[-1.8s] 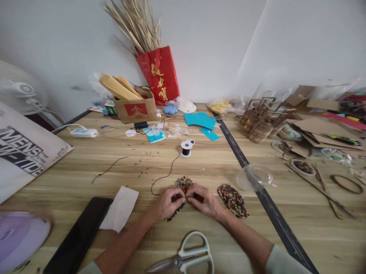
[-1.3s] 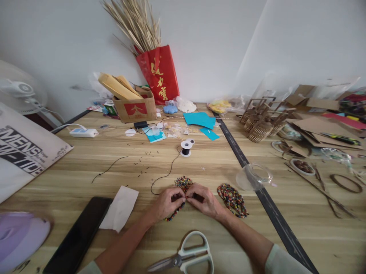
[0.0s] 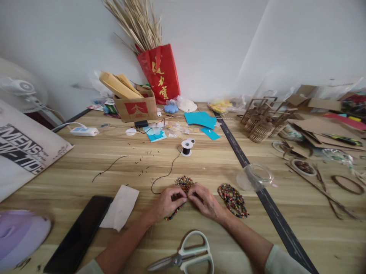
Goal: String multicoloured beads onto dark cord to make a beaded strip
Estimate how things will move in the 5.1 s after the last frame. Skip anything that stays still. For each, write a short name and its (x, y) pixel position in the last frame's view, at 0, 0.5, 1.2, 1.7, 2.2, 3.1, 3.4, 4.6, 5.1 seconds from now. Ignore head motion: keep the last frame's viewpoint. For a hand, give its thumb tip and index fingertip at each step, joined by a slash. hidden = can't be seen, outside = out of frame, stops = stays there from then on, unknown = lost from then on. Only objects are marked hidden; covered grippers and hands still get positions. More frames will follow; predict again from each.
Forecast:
left hand: (186, 199)/(186, 202) (186, 200)/(185, 203) (186, 201)/(185, 204) (187, 200)/(185, 203) (187, 200)/(185, 203) (185, 197)/(183, 197) (187, 197)/(183, 197) (182, 195)/(180, 198) (167, 192)/(167, 195)
right hand: (190, 197)/(189, 201) (188, 197)/(189, 202) (188, 195)/(190, 202) (188, 194)/(190, 201) (189, 195)/(190, 201) (187, 197)/(185, 192) (184, 200)/(184, 190) (182, 200)/(183, 201) (182, 204)/(183, 204)

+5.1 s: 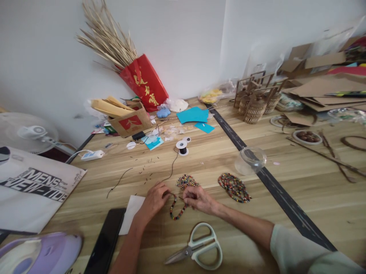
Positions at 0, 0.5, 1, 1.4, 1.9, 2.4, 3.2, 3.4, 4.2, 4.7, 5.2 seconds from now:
left hand: (170, 193)/(171, 197) (175, 195)/(176, 198) (181, 197)/(182, 200) (183, 196)/(183, 199) (173, 190)/(174, 193) (187, 201)/(181, 196) (187, 200)/(185, 201) stops

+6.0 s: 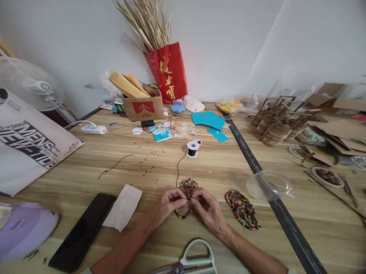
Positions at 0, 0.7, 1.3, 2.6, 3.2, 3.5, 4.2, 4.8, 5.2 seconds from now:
left hand: (189, 202)/(185, 203) (190, 205)/(186, 206) (186, 206)/(184, 210) (187, 214)/(186, 210) (187, 212)/(184, 213) (190, 217)/(184, 212) (190, 207)/(185, 207) (190, 207)/(185, 199) (189, 209)/(184, 201)
right hand: (192, 200)/(193, 204) (190, 203)/(188, 206) (188, 205)/(186, 206) (191, 209)/(188, 212) (191, 212)/(188, 213) (188, 211)/(188, 212) (190, 206)/(189, 209) stops

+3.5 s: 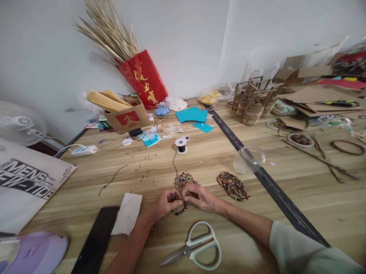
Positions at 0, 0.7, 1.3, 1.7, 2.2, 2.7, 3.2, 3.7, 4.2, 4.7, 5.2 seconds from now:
left hand: (186, 204)/(181, 202) (185, 196)/(182, 198) (185, 197)/(180, 191) (184, 198)/(180, 193) (185, 196)/(181, 194) (184, 196)/(180, 194) (178, 194)/(181, 196) (179, 193)/(182, 194) (180, 193)/(182, 195) stops
right hand: (183, 199)/(184, 201) (185, 196)/(185, 198) (185, 197)/(185, 198) (185, 197)/(185, 198) (185, 196)/(186, 197) (185, 197)/(185, 197) (186, 199)/(188, 198) (182, 198)/(184, 193) (182, 198)/(181, 196) (180, 198)/(183, 200) (181, 196)/(184, 196)

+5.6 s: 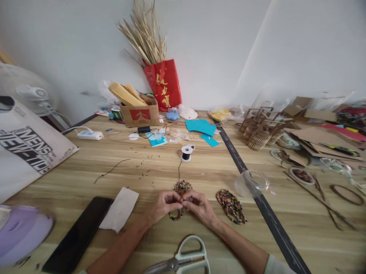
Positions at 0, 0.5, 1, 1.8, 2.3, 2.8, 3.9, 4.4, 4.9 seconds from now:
multicoloured bead strand on dark cord: (177, 213) (175, 214) (174, 213) (175, 212) (174, 215) (176, 220) (178, 218) (177, 222) (181, 223)
left hand: (184, 207)/(181, 205) (183, 207)/(181, 206) (182, 201)/(178, 203) (179, 198)/(176, 202) (179, 203)/(177, 206) (180, 206)/(177, 209) (185, 206)/(178, 206) stops

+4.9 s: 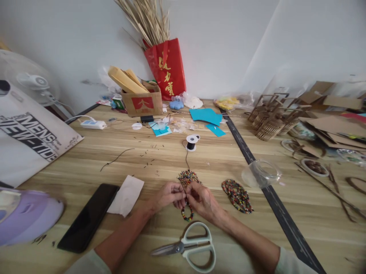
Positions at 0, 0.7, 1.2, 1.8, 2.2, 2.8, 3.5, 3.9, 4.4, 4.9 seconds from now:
right hand: (187, 195)/(188, 198) (186, 195)/(187, 198) (185, 196)/(188, 198) (186, 196)/(188, 199) (186, 196)/(188, 199) (186, 199)/(187, 201) (184, 199)/(184, 204) (184, 198)/(187, 200) stops

